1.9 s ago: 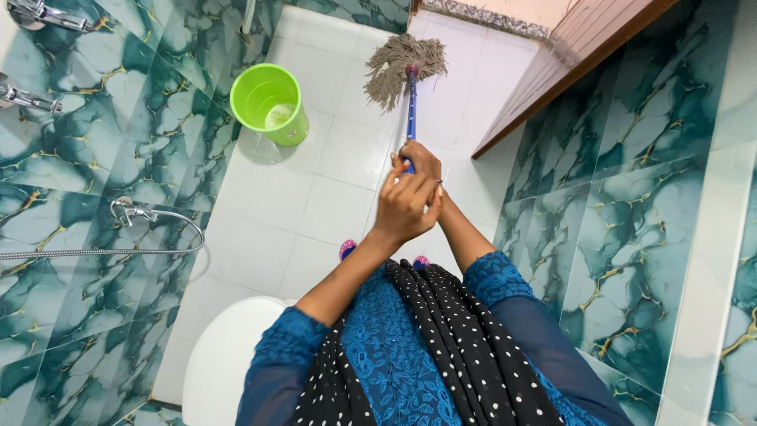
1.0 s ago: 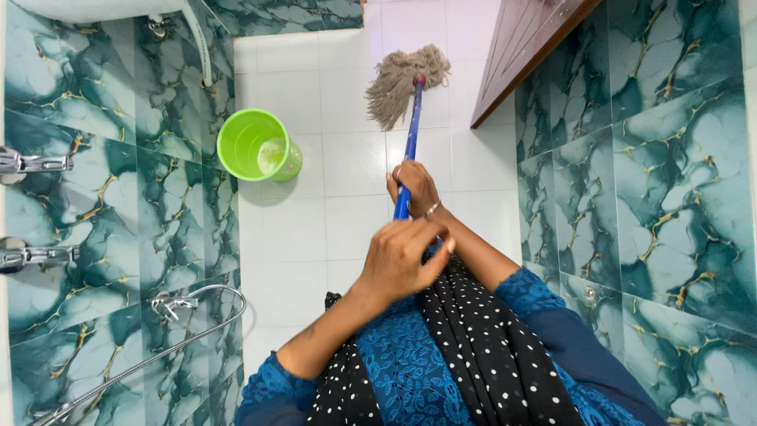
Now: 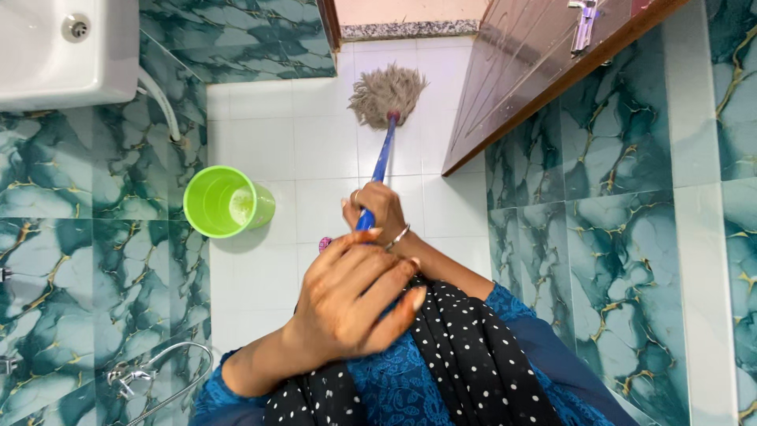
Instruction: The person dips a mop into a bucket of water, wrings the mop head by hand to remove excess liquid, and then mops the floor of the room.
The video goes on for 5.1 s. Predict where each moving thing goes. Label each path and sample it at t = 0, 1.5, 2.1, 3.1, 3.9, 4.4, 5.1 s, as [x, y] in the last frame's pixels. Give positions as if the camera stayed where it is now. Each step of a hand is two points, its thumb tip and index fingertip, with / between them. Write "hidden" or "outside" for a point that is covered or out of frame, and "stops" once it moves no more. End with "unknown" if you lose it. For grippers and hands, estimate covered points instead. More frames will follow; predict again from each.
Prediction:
string mop with blue handle: [389, 133] [308, 231] [353, 173] [294, 299] [386, 244] [381, 288] [371, 306]
left hand: [410, 281]/[402, 265] [221, 392]/[216, 385] [334, 284]/[331, 279] outside [326, 356]/[322, 353] outside outside
right hand: [347, 203]/[362, 213] [275, 284]/[287, 284] [334, 216]/[340, 217] [226, 301]/[251, 317] [333, 266]/[340, 279] [343, 300]/[347, 302] [338, 308]/[350, 312]

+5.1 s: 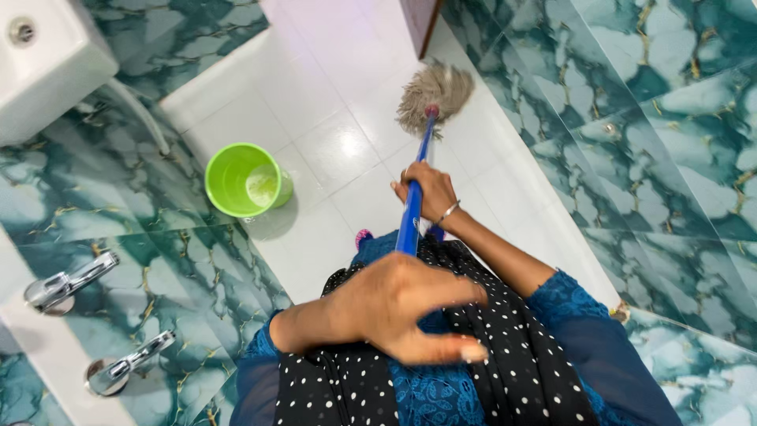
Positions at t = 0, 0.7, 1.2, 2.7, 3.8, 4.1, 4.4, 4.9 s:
string mop with blue handle: [427, 133] [376, 53] outside outside outside outside outside outside
left hand: [470, 350]/[473, 300] [477, 210]/[472, 199] [459, 117]/[449, 119] [489, 107]/[487, 99] [586, 57]/[573, 62] [599, 36]/[589, 38] [629, 25]/[614, 26] [540, 7]/outside
right hand: [395, 186]/[408, 186] [376, 119]/[385, 116] [377, 84]/[391, 76] [390, 82]/[406, 82] [474, 39]/[480, 24] [465, 43]/[477, 37] [482, 59]/[484, 48] [449, 39]/[447, 21]

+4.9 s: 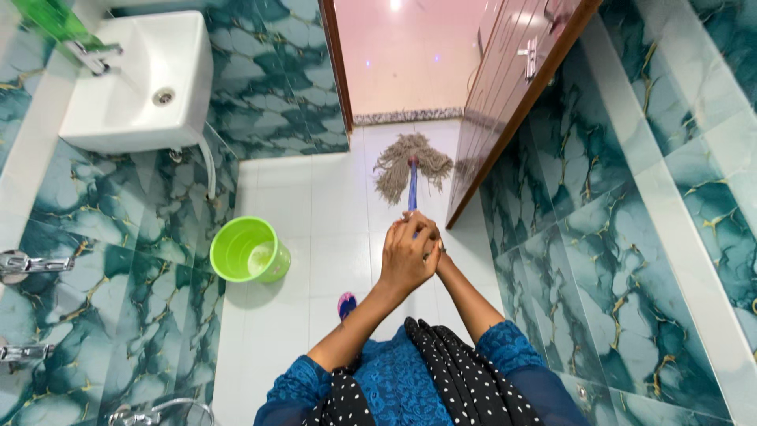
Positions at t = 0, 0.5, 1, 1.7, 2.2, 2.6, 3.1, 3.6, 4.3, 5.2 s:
string mop with blue handle: [413, 176] [407, 173] [403, 183] [423, 184] [426, 193] [420, 190] [422, 203] [434, 197] [434, 192] [432, 188]
left hand: [438, 245]/[432, 235] [460, 248]/[452, 228] [447, 271]/[439, 261] [454, 249]/[446, 245] [466, 232]/[456, 230] [462, 242]/[452, 241] [500, 260]/[490, 257] [481, 265]/[472, 262] [480, 270]/[470, 269] [474, 242]/[464, 240]
right hand: [398, 233]/[402, 221] [399, 240]/[403, 226] [397, 245]/[398, 232] [401, 248]/[404, 226] [411, 230]/[411, 209] [406, 235]/[408, 221] [418, 243]/[423, 239] [420, 238]/[425, 239] [420, 242]/[427, 241] [419, 225]/[421, 222]

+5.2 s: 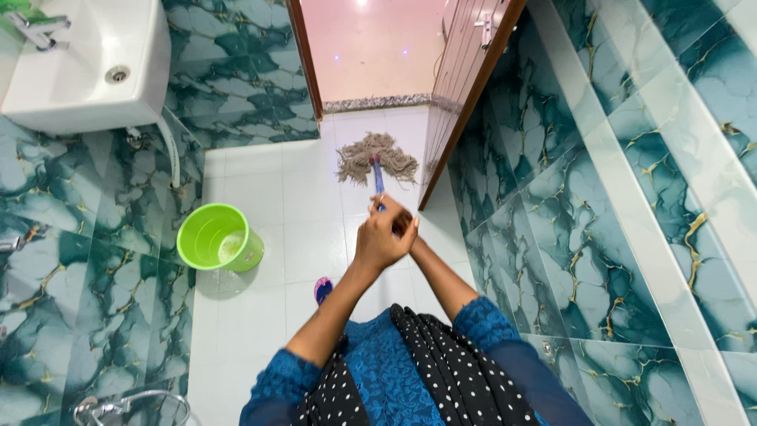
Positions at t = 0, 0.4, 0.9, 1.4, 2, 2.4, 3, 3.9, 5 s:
string mop with blue handle: [377, 172] [388, 185] [395, 184] [392, 178] [386, 192] [385, 156] [377, 175] [376, 206] [358, 208]
left hand: [416, 222]/[407, 220] [424, 216]/[409, 214] [435, 247]/[419, 203] [420, 255]/[381, 212] [410, 270]/[373, 220] [411, 232]/[389, 190] [407, 277]/[424, 243] [405, 309]/[411, 249] [399, 317]/[397, 250]
right hand: [370, 210]/[372, 208] [376, 224]/[381, 218] [375, 251]/[383, 215] [376, 242]/[388, 206] [370, 254]/[379, 217] [381, 230]/[382, 205] [374, 247]/[365, 227] [343, 285]/[345, 258] [368, 309]/[369, 283]

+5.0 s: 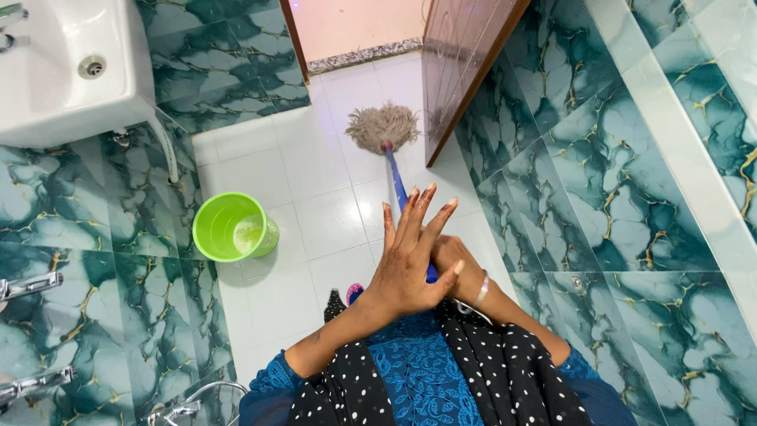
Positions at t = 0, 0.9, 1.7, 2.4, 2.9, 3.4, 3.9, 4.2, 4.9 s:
string mop with blue handle: [393, 163] [404, 130] [401, 165] [388, 181] [399, 151] [400, 150] [394, 179] [398, 139] [364, 188]
left hand: [456, 265]/[445, 199] [433, 194]/[411, 143] [444, 278]/[470, 234] [446, 281]/[460, 232] [435, 264]/[454, 227] [442, 255]/[447, 206] [442, 311]/[482, 257] [437, 242]/[438, 203] [453, 335]/[474, 310]
right hand: [415, 263]/[410, 237] [401, 195]/[402, 169] [387, 247]/[384, 222] [384, 238]/[381, 218] [402, 247]/[395, 232] [398, 245]/[397, 226] [392, 268]/[389, 249] [407, 221]/[409, 206] [374, 279]/[384, 280]

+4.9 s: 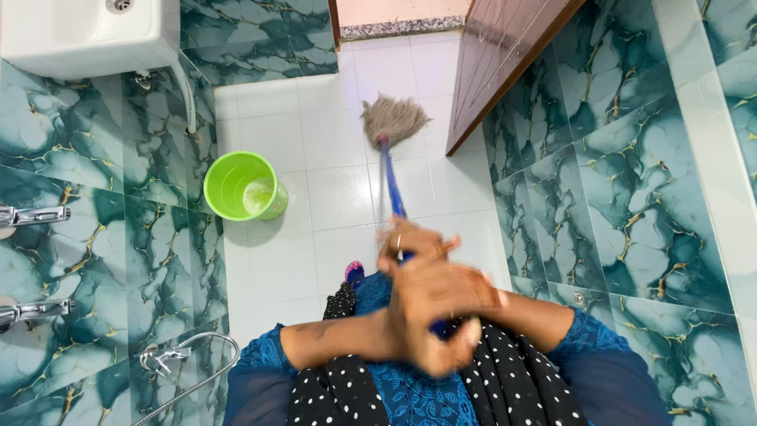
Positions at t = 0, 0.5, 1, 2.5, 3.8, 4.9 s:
string mop with blue handle: [387, 159] [327, 185] [308, 119] [330, 153] [360, 147] [365, 155]
left hand: [468, 323]/[495, 301] [431, 307]/[462, 289] [362, 212]/[364, 206] [347, 247]/[350, 237] [385, 252]/[394, 210] [384, 275]/[399, 225]
right hand: [380, 256]/[390, 258] [357, 265]/[378, 265] [320, 198]/[335, 196] [312, 226]/[331, 226] [360, 218]/[356, 212] [371, 237]/[366, 215]

